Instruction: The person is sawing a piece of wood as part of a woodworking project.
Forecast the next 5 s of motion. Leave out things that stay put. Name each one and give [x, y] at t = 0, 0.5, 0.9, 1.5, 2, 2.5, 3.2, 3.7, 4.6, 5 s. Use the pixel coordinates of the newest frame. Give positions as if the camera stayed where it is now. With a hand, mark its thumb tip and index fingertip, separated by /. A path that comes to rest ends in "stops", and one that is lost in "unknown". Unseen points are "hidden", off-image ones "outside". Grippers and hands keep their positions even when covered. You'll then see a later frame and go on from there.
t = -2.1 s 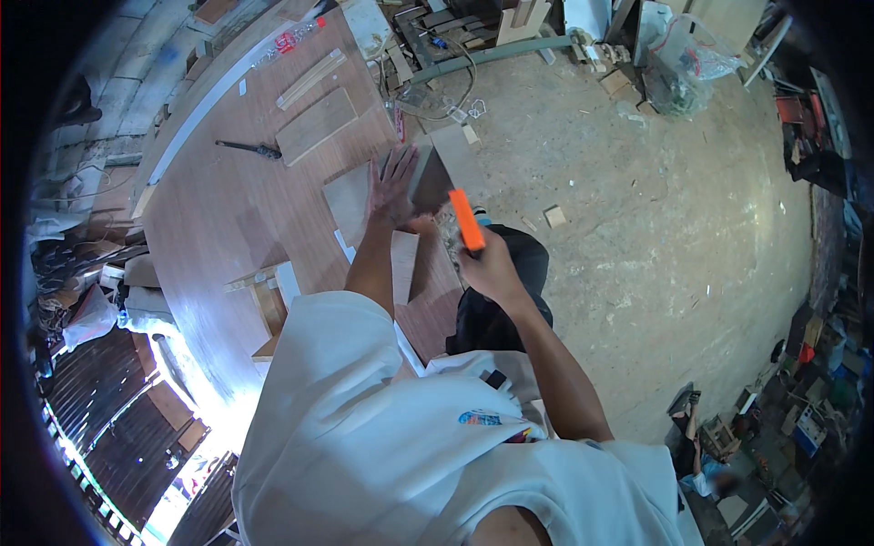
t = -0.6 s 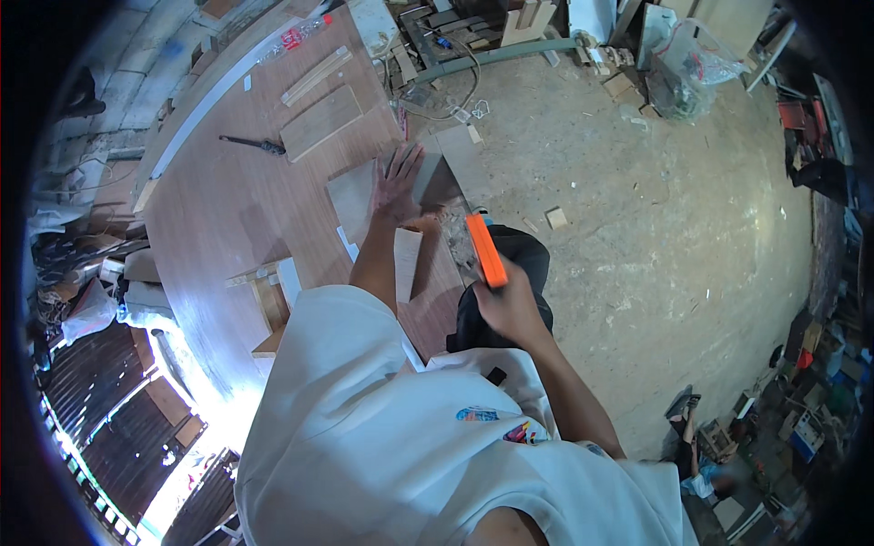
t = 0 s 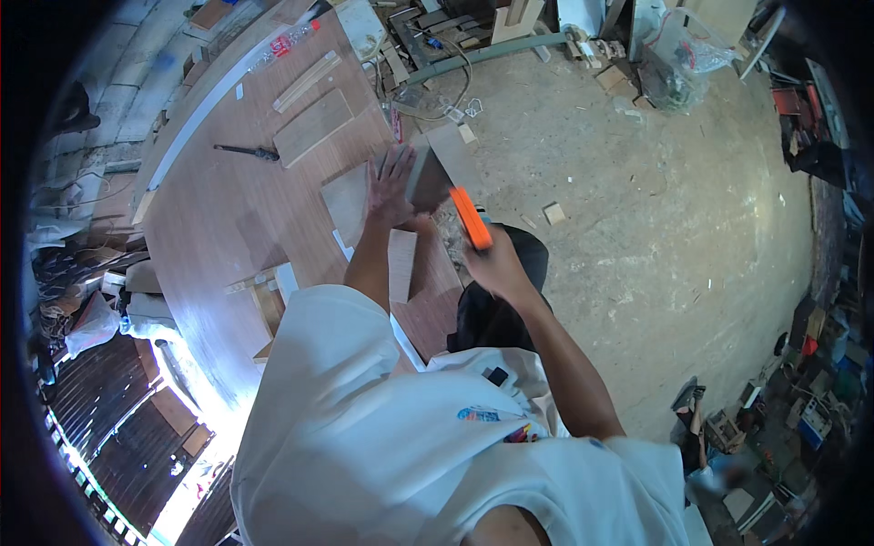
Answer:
hand saw with orange handle: [467, 212] [470, 240] [488, 281] [481, 265] [491, 288] [485, 266] [478, 235] [476, 259] [461, 225] [465, 227]
right hand: [468, 252]/[468, 244] [472, 280]/[473, 276] [488, 329]/[486, 320] [483, 307]/[483, 300] [491, 332]/[492, 326] [485, 314]/[483, 298] [483, 272]/[483, 266] [478, 295]/[478, 287] [464, 272]/[465, 265] [468, 276]/[469, 270]

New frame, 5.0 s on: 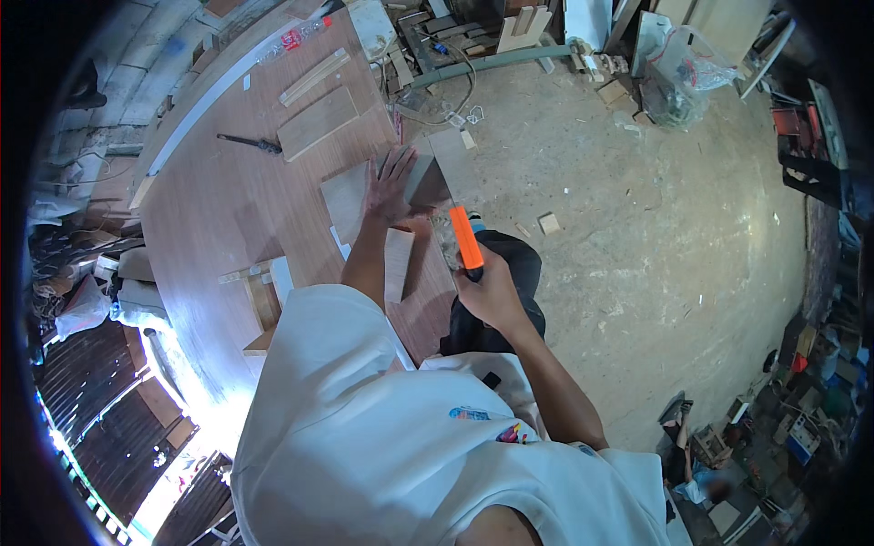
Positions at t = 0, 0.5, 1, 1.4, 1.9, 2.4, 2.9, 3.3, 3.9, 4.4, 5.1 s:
hand saw with orange handle: [463, 229] [455, 202] [472, 247] [489, 303] [485, 276] [477, 289] [477, 263] [461, 233] [466, 236] [468, 263] [475, 275]
left hand: [426, 215]/[414, 152] [409, 204]/[407, 152] [419, 214]/[412, 155] [413, 222]/[401, 161] [421, 222]/[409, 159] [419, 225]/[405, 159] [424, 222]/[413, 160] [426, 217]/[414, 156] [423, 217]/[416, 159] [423, 220]/[413, 158] [418, 222]/[410, 161]
right hand: [464, 278]/[465, 272] [452, 245]/[452, 237] [472, 288]/[475, 282] [484, 352]/[482, 342] [480, 319]/[480, 309] [481, 339]/[477, 322] [471, 303]/[471, 287] [458, 279]/[460, 270] [463, 278]/[461, 265] [469, 313]/[468, 303] [470, 317]/[471, 307]

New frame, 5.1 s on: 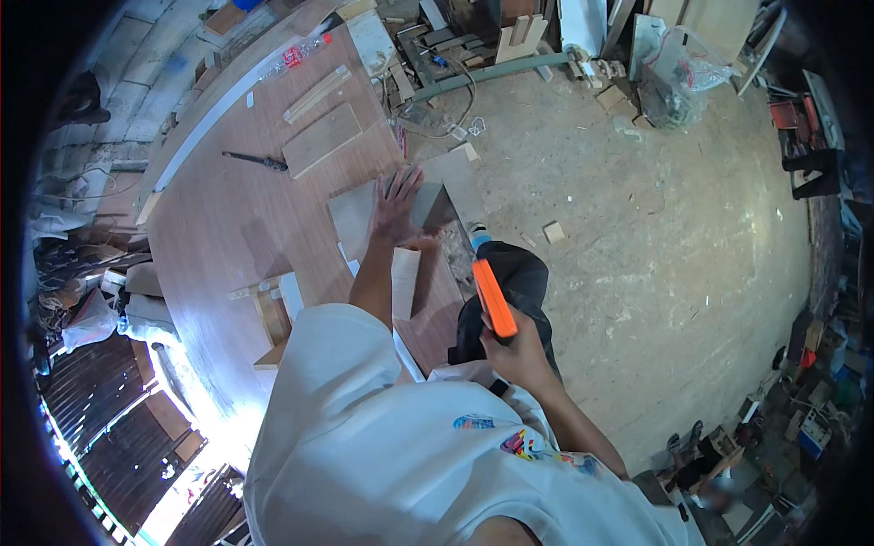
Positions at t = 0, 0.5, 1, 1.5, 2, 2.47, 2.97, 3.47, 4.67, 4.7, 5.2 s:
hand saw with orange handle: [489, 284] [505, 306] [493, 284] [491, 296] [484, 277] [483, 281] [471, 256] [487, 275] [494, 304] [491, 290] [491, 275]
right hand: [484, 325]/[485, 315] [498, 351]/[497, 336] [489, 330]/[489, 318] [489, 342]/[487, 332] [481, 318]/[480, 307] [481, 327]/[480, 312] [470, 293]/[469, 284] [483, 327]/[482, 312] [492, 345]/[488, 332] [491, 330]/[489, 319] [488, 321]/[489, 306]

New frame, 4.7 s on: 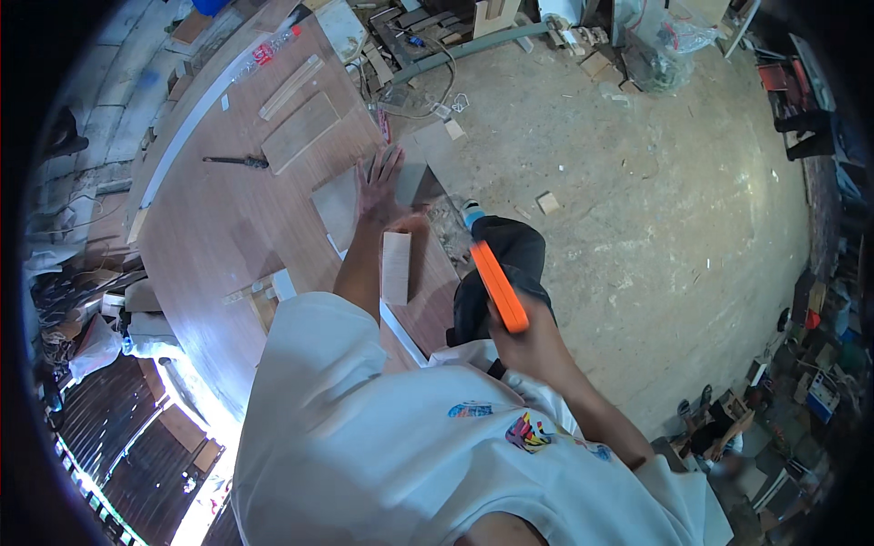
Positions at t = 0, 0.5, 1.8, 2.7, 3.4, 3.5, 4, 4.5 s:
hand saw with orange handle: [490, 266] [489, 251] [468, 225] [476, 248] [462, 190] [442, 193] [463, 213] [457, 189]
right hand: [493, 308]/[490, 296] [490, 299]/[489, 283] [471, 279]/[469, 266] [476, 286]/[476, 276] [459, 232]/[459, 222] [452, 232]/[452, 223] [465, 262]/[466, 254] [458, 230]/[457, 223]

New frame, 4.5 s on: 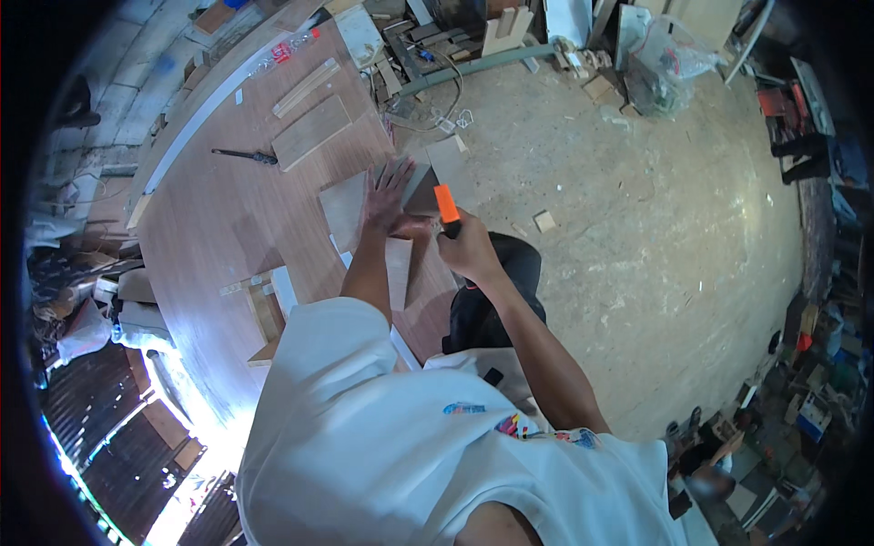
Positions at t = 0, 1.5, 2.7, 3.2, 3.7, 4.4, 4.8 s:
hand saw with orange handle: [445, 202] [478, 247] [444, 208] [445, 207] [463, 237] [430, 206] [468, 233]
right hand: [446, 241]/[445, 235] [481, 297]/[479, 282] [448, 254]/[444, 239] [446, 241]/[444, 222] [463, 280]/[459, 260] [443, 241]/[442, 236] [464, 272]/[459, 252]

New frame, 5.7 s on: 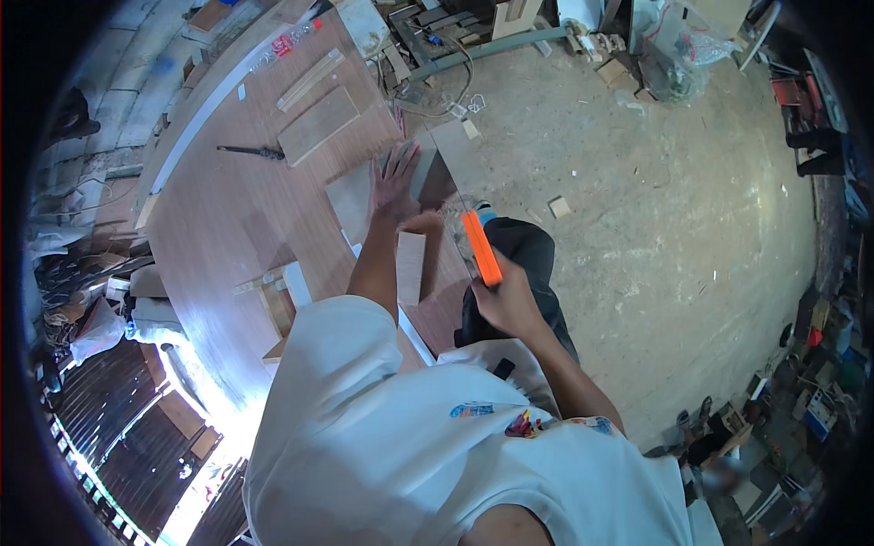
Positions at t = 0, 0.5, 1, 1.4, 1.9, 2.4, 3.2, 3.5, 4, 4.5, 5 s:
hand saw with orange handle: [478, 238] [467, 201] [449, 176] [491, 224] [489, 264] [487, 251] [491, 243] [476, 222] [457, 192] [482, 190] [486, 226]
right hand: [480, 282]/[478, 268] [470, 241]/[467, 226] [455, 211]/[453, 202] [493, 261]/[490, 249] [490, 306]/[491, 294] [486, 295]/[485, 271] [489, 281]/[489, 268] [481, 266]/[481, 254] [466, 227]/[466, 220] [469, 229]/[471, 221] [487, 262]/[487, 252]

